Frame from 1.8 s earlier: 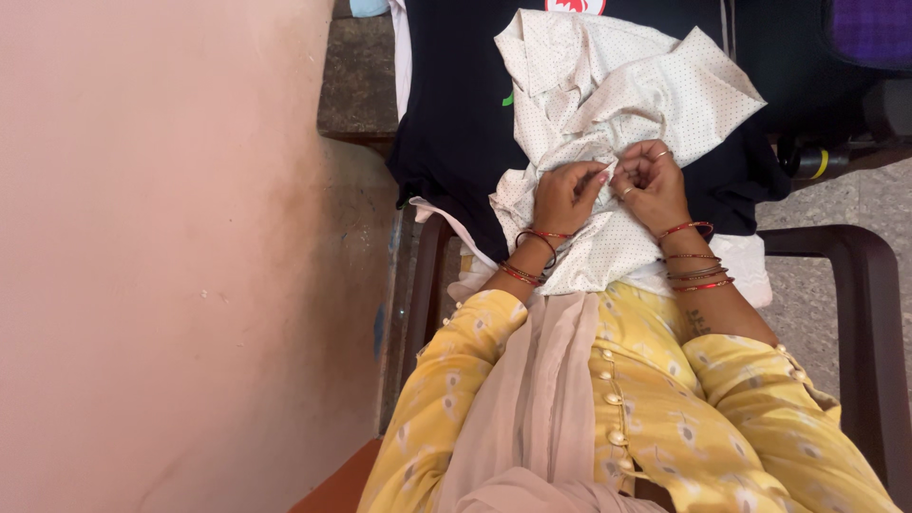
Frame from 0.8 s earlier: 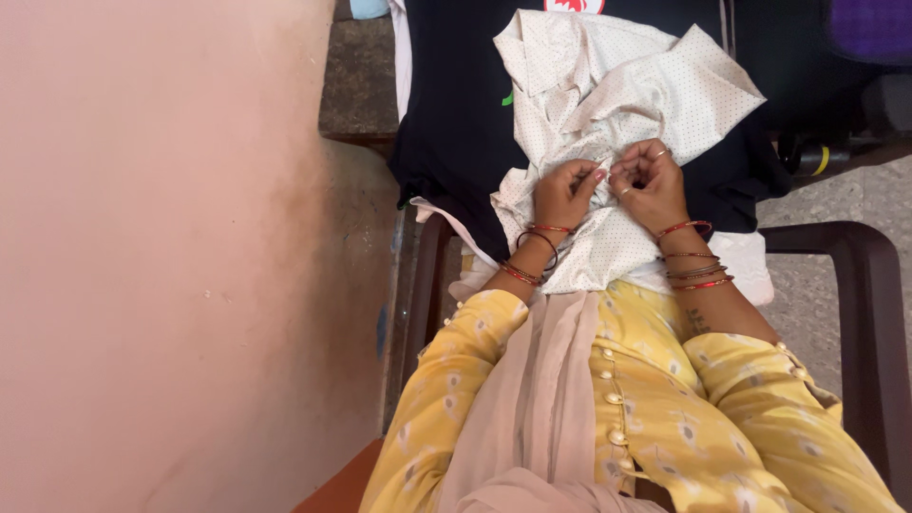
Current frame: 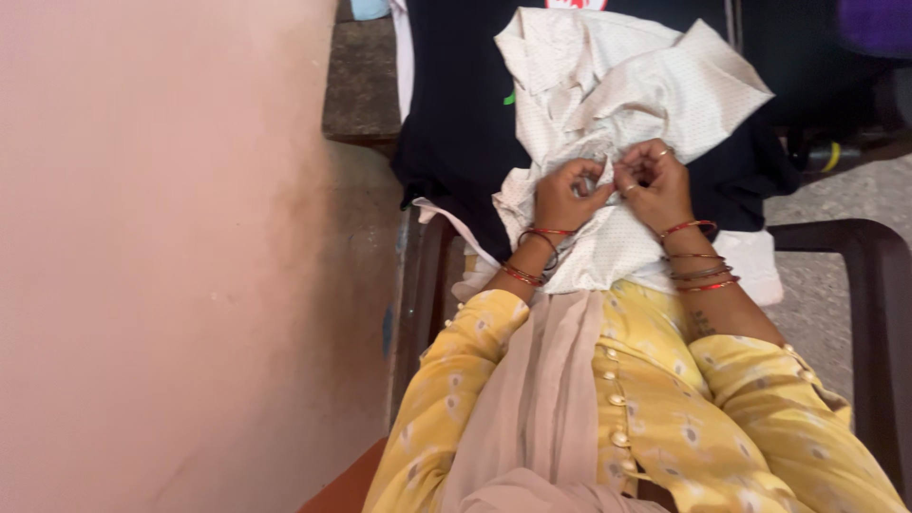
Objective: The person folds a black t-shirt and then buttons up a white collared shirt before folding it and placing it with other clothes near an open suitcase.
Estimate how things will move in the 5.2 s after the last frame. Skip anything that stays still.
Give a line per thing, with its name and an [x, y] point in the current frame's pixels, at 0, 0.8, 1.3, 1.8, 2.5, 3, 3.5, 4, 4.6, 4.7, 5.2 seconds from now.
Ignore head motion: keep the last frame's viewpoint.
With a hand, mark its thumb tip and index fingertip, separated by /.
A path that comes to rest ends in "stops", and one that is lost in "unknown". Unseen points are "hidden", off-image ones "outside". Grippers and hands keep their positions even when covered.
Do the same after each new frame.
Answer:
white dotted collared shirt: [610, 128] [614, 127] [605, 126] [607, 138] [601, 147] [591, 140] [619, 13] [603, 59] [588, 85] [590, 91] [595, 119]
left hand: [610, 185]/[599, 172] [602, 178]/[603, 167] [594, 173]/[597, 161] [497, 141]/[493, 131] [544, 138]/[533, 134] [541, 148]/[509, 138] unknown
right hand: [616, 171]/[626, 161] [619, 173]/[627, 163] [609, 177]/[617, 165] [617, 170]/[638, 134] [673, 110]/[691, 92] [619, 83]/outside outside [629, 145]/[638, 129] [632, 83]/[688, 3] [623, 64]/outside [612, 83]/outside

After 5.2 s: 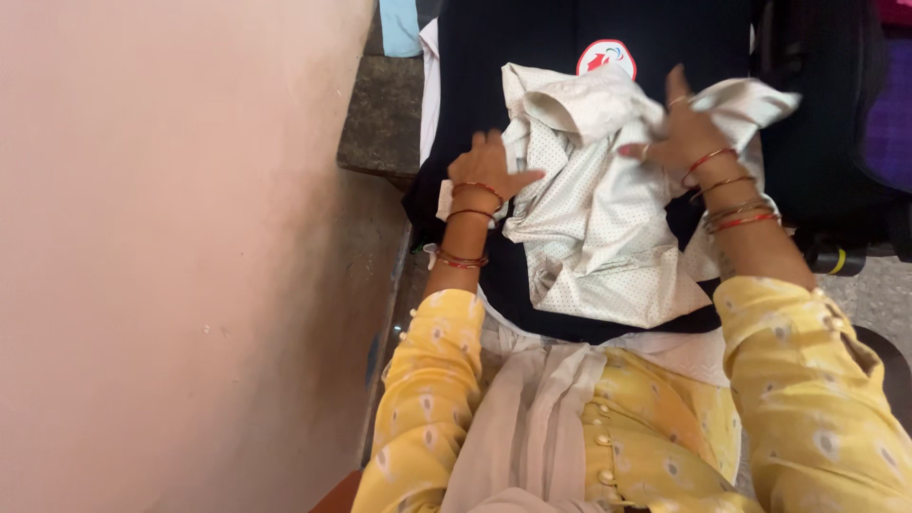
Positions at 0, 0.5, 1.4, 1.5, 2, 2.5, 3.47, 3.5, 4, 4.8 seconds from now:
white dotted collared shirt: [606, 192] [611, 97] [611, 103] [609, 105] [593, 136] [587, 128] [607, 159] [606, 160] stops
left hand: [536, 194]/[496, 167] [472, 39]/[419, 5] [553, 202]/[530, 185] [532, 186]/[521, 183] [458, 192]/[429, 177] [552, 258]/[541, 242] [593, 220]/[597, 212] [594, 225]/[598, 214] [585, 237]/[594, 210] [600, 242]/[600, 238]
right hand: [624, 158]/[677, 83] [724, 25]/[747, 5] [611, 168]/[626, 163] [643, 162]/[646, 168] [711, 246]/[727, 250] [666, 229]/[689, 205] [609, 244]/[610, 242] [612, 239]/[612, 238] [602, 245]/[607, 238] [610, 239]/[613, 236]

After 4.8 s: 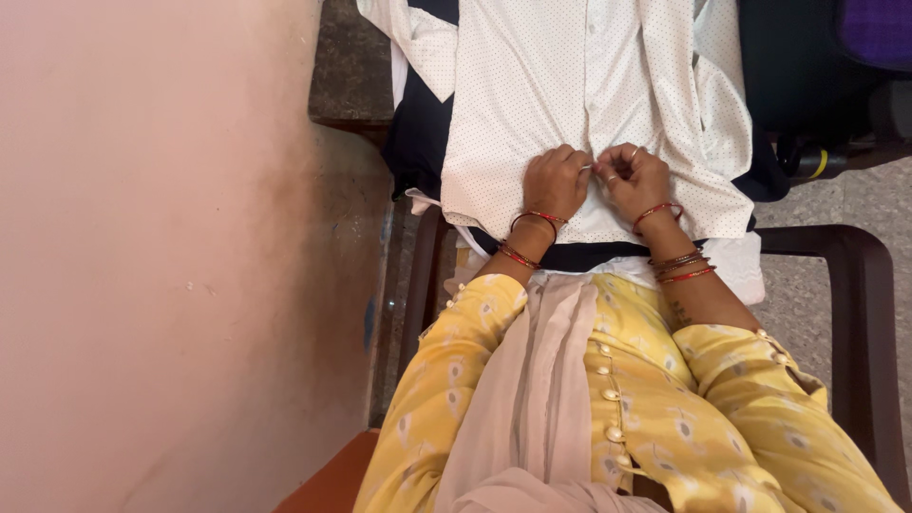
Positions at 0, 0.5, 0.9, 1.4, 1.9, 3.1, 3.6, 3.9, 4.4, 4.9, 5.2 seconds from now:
left hand: [587, 170]/[587, 165] [590, 170]/[591, 167] [590, 165]/[588, 161] [573, 170]/[572, 162] [586, 166]/[577, 163] [597, 152]/[587, 137] [593, 151]/[588, 139] [591, 154]/[584, 141] [564, 130]/[555, 117] [471, 136]/[426, 121] [470, 167]/[465, 140]
right hand: [597, 166]/[600, 163] [603, 163]/[604, 158] [602, 166]/[600, 163] [622, 164]/[624, 154] [588, 125]/[597, 112] [603, 141]/[600, 133] [601, 143]/[600, 135] [599, 145]/[597, 138] [617, 132]/[616, 128] [667, 130]/[718, 86] [699, 150]/[702, 120]

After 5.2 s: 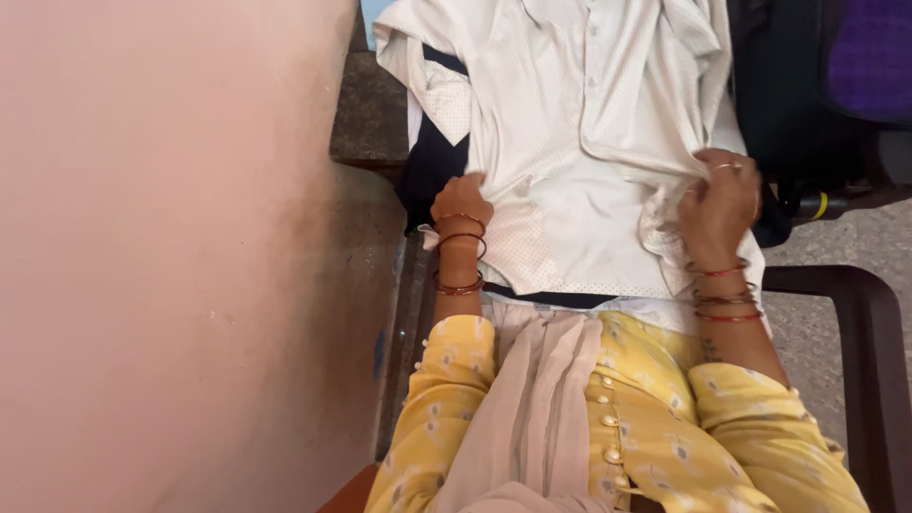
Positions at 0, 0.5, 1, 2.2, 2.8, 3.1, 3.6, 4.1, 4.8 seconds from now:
white dotted collared shirt: [589, 128] [598, 149] [606, 159] [604, 157] [601, 155] [603, 155] [595, 155] [598, 157] [599, 162]
left hand: [480, 201]/[476, 175] [565, 164]/[561, 155] [596, 194]/[593, 168] [591, 189]/[595, 184] [595, 193]/[596, 188] [595, 191]/[596, 188] [546, 170]/[540, 162] [576, 191]/[575, 164] [592, 186]/[588, 178]
right hand: [701, 187]/[703, 160] [631, 172]/[641, 153] [607, 184]/[606, 181] [608, 185]/[605, 185] [607, 189]/[605, 183] [612, 184]/[609, 182] [648, 173]/[646, 169] [622, 190]/[633, 173] [603, 183]/[601, 181]

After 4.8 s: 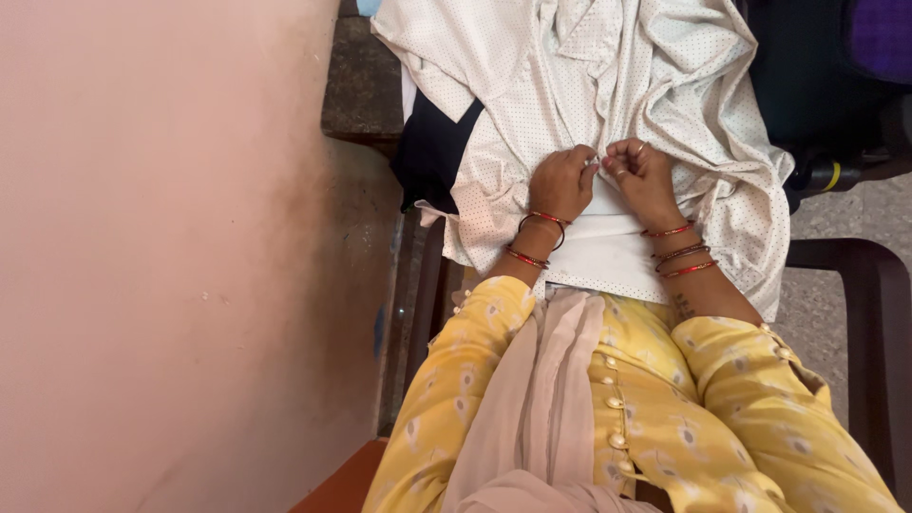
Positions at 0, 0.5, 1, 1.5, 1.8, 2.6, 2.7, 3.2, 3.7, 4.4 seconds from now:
left hand: [595, 165]/[591, 156] [590, 164]/[587, 161] [587, 162]/[590, 157] [576, 159]/[568, 164] [592, 174]/[586, 168] [604, 164]/[597, 137] [607, 170]/[596, 144] [592, 162]/[592, 151] [597, 169]/[599, 161] [581, 165]/[580, 159]
right hand: [606, 162]/[605, 160] [607, 167]/[605, 161] [605, 168]/[603, 163] [636, 157]/[633, 152] [614, 165]/[619, 144] [610, 154]/[607, 152] [612, 151]/[609, 150] [610, 155]/[607, 151] [611, 162]/[608, 156] [593, 166]/[597, 148]

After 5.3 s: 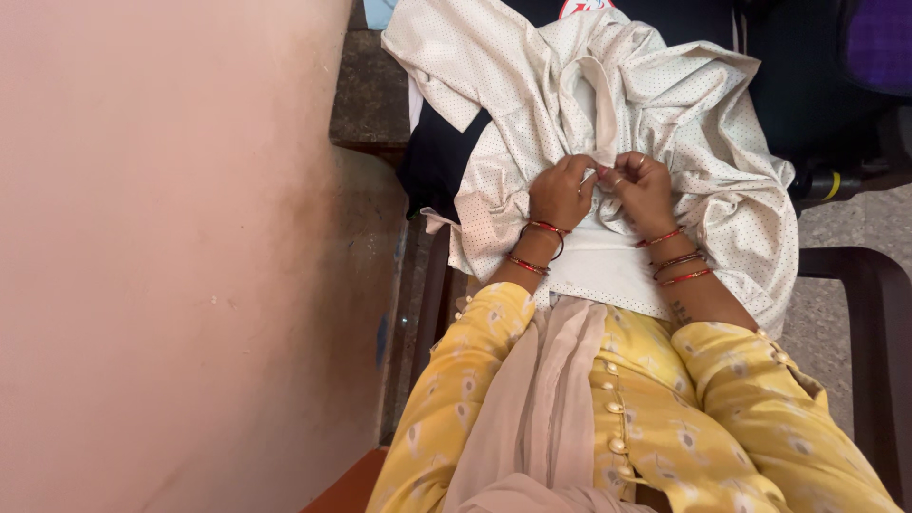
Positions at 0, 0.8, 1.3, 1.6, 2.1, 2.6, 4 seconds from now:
white dotted collared shirt: [604, 155] [607, 155] [608, 161] [607, 157] [610, 176] [628, 88] [597, 104]
left hand: [594, 175]/[591, 166] [596, 170]/[596, 162] [598, 171]/[587, 179] [580, 152]/[576, 115] [548, 159]/[546, 150] outside [601, 262]/[568, 220]
right hand: [605, 171]/[607, 170] [614, 164]/[614, 174] [620, 176]/[633, 135] [652, 113]/[694, 47] [630, 171]/[639, 150] outside [637, 259]/[639, 220]

